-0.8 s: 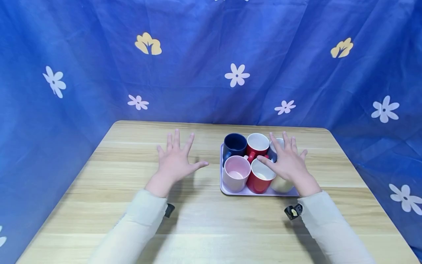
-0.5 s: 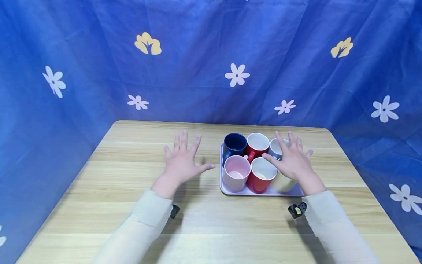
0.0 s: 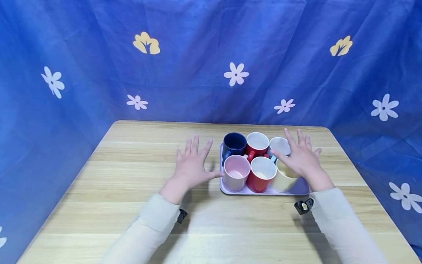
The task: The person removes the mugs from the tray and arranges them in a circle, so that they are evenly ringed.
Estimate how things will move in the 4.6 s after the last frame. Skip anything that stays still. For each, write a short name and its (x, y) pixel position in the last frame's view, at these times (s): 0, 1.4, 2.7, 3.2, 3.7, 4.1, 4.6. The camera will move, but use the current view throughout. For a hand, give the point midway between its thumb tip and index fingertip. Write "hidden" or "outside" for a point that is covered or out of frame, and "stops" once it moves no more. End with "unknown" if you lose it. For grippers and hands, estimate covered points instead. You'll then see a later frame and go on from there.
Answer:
pink mug: (237, 172) (237, 172) (236, 171) (237, 171) (236, 169) (237, 162) (226, 150)
left hand: (207, 156) (223, 168) (225, 171) (225, 170) (225, 167) (226, 159) (215, 148)
right hand: (269, 139) (293, 144) (293, 166) (293, 169) stops

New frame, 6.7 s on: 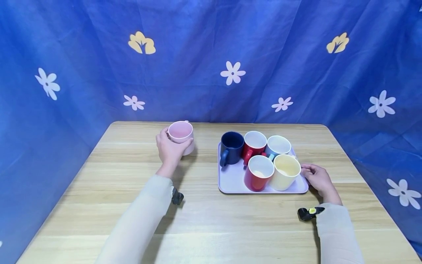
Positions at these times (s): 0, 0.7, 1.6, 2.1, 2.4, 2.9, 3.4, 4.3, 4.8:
left hand: (169, 134) (167, 129) (166, 133) (165, 133) (165, 131) (183, 137) (212, 149) (244, 167) (248, 170)

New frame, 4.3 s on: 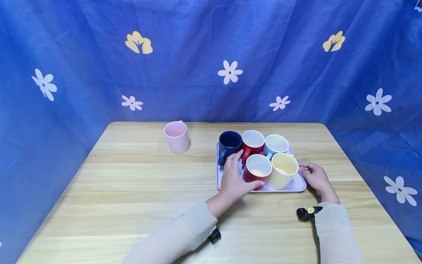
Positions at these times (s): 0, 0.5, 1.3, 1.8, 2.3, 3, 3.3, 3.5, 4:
red mug with white inside: (258, 172) (258, 172) (257, 170) (256, 165) (249, 153) (217, 143) (198, 140) (185, 140) (157, 144)
left hand: (242, 166) (246, 169) (246, 167) (246, 161) (238, 149) (205, 138) (185, 135) (172, 134) (142, 138)

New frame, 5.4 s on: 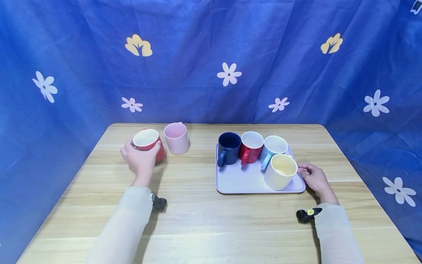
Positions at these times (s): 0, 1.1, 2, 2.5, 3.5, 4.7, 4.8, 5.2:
left hand: (133, 140) (139, 139) (136, 136) (132, 119) (193, 113) (259, 144) (262, 148) (271, 160)

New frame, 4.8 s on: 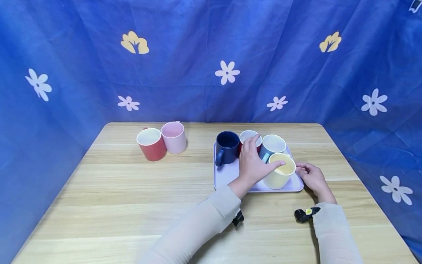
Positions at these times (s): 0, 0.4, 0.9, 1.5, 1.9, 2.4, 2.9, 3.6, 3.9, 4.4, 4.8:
pale yellow mug: (280, 172) (280, 172) (280, 170) (280, 171) (280, 168) (283, 157) (267, 138) (226, 127) (210, 127) (197, 138) (196, 144)
left hand: (261, 147) (269, 159) (270, 165) (271, 169) (273, 165) (275, 154) (258, 135) (216, 121) (199, 121) (187, 132) (185, 138)

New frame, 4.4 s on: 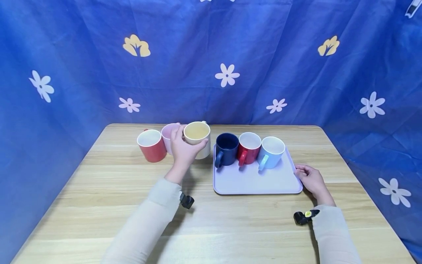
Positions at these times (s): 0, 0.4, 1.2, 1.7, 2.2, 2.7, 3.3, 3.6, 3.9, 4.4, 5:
left hand: (187, 133) (185, 139) (183, 141) (182, 141) (182, 140) (182, 140) (199, 146) (204, 151) (207, 157) stops

